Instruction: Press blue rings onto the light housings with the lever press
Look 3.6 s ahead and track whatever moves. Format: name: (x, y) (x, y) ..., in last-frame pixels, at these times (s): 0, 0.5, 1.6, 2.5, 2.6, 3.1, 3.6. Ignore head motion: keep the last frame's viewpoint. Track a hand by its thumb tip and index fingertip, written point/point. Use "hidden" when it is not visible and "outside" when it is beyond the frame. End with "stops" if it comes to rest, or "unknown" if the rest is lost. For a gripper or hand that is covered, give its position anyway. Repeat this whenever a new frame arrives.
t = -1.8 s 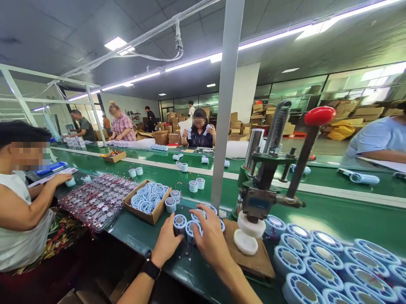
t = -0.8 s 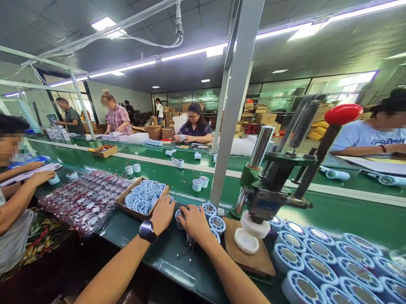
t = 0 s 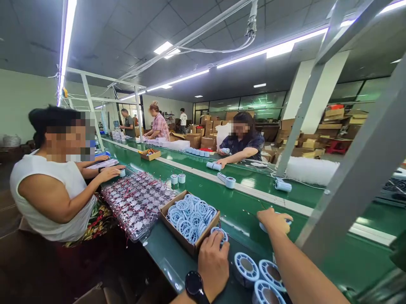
light blue lamp housing: (284, 222) hidden hidden hidden outside outside outside
light blue lamp housing: (265, 225) (267, 231) outside (232, 293) (229, 283) stops
blue slotted plastic ring: hidden hidden hidden (198, 247) (201, 282) outside outside
left hand: (224, 253)/(235, 243) (219, 252)/(229, 244) (193, 208)/(192, 201) (192, 239)/(189, 232) (194, 271)/(188, 263) outside outside
right hand: (265, 211)/(273, 211) (257, 214)/(268, 213) outside/(228, 300) outside/(225, 282) outside/(233, 286) outside outside

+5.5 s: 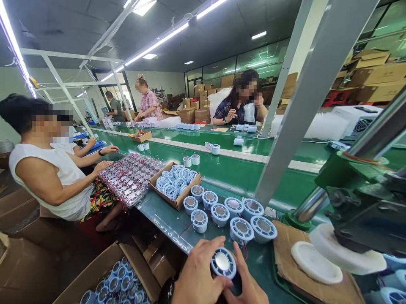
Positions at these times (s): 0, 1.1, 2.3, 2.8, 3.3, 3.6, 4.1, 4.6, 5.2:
light blue lamp housing: (223, 267) (219, 262) (321, 254) (328, 258) (226, 239) (220, 227) stops
blue slotted plastic ring: (223, 263) (220, 259) hidden hidden (227, 236) (220, 223) stops
light blue lamp housing: (187, 160) (187, 160) (187, 160) (187, 160) (187, 160) (187, 160) (187, 160) (187, 160) (216, 167)
left hand: (224, 287)/(224, 241) (228, 276)/(222, 246) (353, 295)/(304, 221) (369, 301)/(311, 223) (225, 251)/(218, 221) (204, 247)/(210, 225) (199, 224)/(202, 206) (206, 212)/(206, 195) (199, 209)/(207, 197)

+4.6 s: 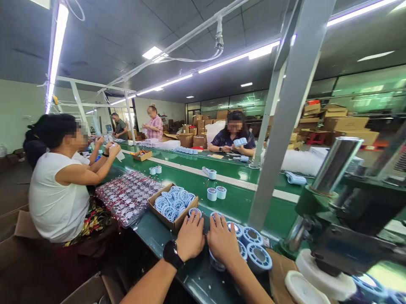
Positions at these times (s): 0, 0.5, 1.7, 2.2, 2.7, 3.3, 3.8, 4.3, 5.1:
light blue lamp housing: (221, 193) (221, 193) (221, 193) (221, 193) (221, 193) (221, 193) (199, 198) (222, 188) (274, 296)
light blue lamp housing: (212, 193) (213, 190) (201, 210) (197, 209) (193, 214) stops
blue slotted plastic ring: hidden hidden hidden hidden hidden (190, 256) (197, 257) (198, 260) (188, 258)
left hand: (203, 236)/(203, 218) (196, 232)/(204, 221) (198, 236)/(203, 221) (195, 234)/(201, 226) (165, 197)/(166, 197) (187, 252)/(193, 251) (187, 256)/(199, 249) (194, 269)/(198, 249) (191, 268)/(187, 242)
right hand: (212, 232)/(210, 217) (211, 194)/(216, 186) (207, 222)/(198, 207) (202, 221)/(196, 201) (202, 218)/(197, 197) (205, 217)/(201, 196) (197, 203)/(202, 199) (215, 190)/(218, 182) outside/(252, 281)

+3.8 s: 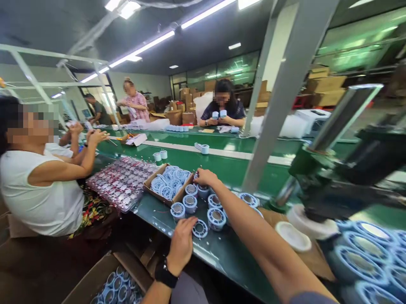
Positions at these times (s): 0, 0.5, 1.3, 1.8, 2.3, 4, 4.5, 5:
light blue lamp housing: (197, 177) (214, 162) (258, 259) (251, 258) (248, 259) (300, 235) (254, 254) (242, 236)
blue slotted plastic ring: (199, 228) (199, 231) (188, 232) (246, 255) (243, 256) hidden (254, 250) (242, 232)
left hand: (190, 229)/(200, 220) (197, 238)/(199, 221) (195, 239)/(188, 217) (243, 263)/(250, 233) (242, 267)/(244, 235) (315, 247)/(278, 200) (257, 269)/(262, 244) (169, 189)/(172, 186)
right hand: (194, 179)/(198, 176) (211, 165)/(213, 157) (250, 269)/(250, 239) (247, 273)/(247, 237) (248, 274)/(251, 234) unknown

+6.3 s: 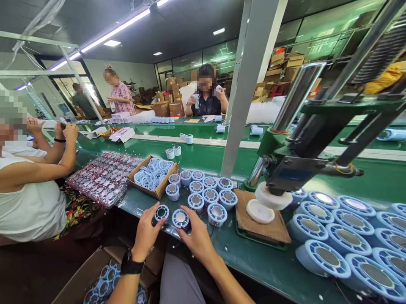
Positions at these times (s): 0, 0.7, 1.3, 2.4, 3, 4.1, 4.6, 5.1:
light blue lamp housing: (181, 220) (180, 221) (181, 219) (189, 222) (268, 210) (202, 230) (180, 210) (180, 210)
blue slotted plastic ring: (161, 214) (181, 218) (181, 216) (190, 220) (270, 205) (204, 227) (180, 208) (180, 208)
light blue lamp housing: (170, 153) (170, 153) (170, 153) (170, 153) (170, 153) (170, 153) (192, 158) (199, 159)
left hand: (163, 216)/(160, 204) (182, 222)/(176, 209) (182, 222)/(176, 210) (197, 226)/(191, 207) (275, 219)/(274, 197) (206, 235)/(199, 211) (170, 208)/(170, 196) (163, 202)/(170, 200)
right hand: (181, 229)/(179, 208) (185, 229)/(181, 205) (184, 229)/(181, 207) outside outside outside (192, 154)/(188, 146) (196, 151)/(203, 150)

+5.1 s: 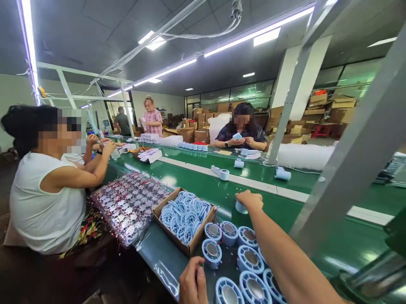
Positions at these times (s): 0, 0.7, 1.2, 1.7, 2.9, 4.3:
light blue lamp housing: hidden (267, 285) outside outside outside outside
light blue lamp housing: (242, 205) (246, 243) outside outside stops
left hand: (198, 267)/(205, 263) (189, 248)/(194, 244) (187, 224)/(188, 219) outside outside outside
right hand: (238, 193)/(247, 193) (258, 258)/(239, 223) outside outside outside unknown

